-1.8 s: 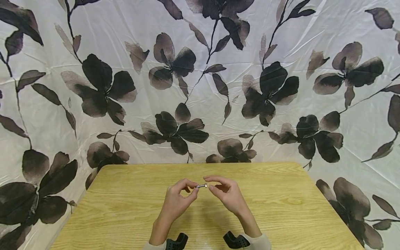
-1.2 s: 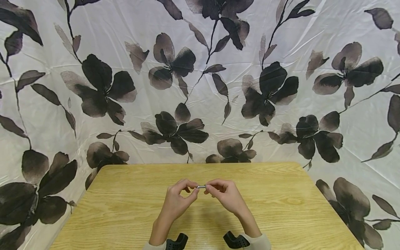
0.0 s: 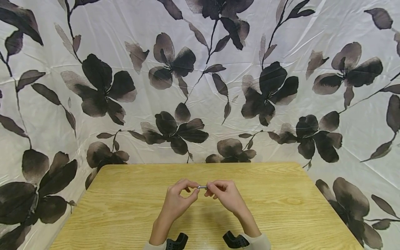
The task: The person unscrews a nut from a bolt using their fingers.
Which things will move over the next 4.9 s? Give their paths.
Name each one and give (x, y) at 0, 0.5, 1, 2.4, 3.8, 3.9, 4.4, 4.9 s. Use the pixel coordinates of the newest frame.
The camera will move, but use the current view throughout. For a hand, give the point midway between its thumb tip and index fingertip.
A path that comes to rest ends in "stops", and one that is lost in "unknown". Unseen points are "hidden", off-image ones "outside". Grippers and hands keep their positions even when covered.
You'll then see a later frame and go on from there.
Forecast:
silver metal bolt: (202, 187) (201, 186) (202, 186) (201, 185) (197, 204) (197, 205) (200, 213) (200, 213)
small silver nut: (208, 187) (206, 186) (208, 186) (207, 185) (210, 207) (210, 209) (208, 213) (208, 212)
left hand: (193, 188) (193, 186) (193, 186) (193, 186) (189, 203) (189, 204) (192, 212) (193, 213)
right hand: (200, 185) (199, 185) (200, 185) (200, 185) (203, 205) (203, 208) (201, 212) (200, 213)

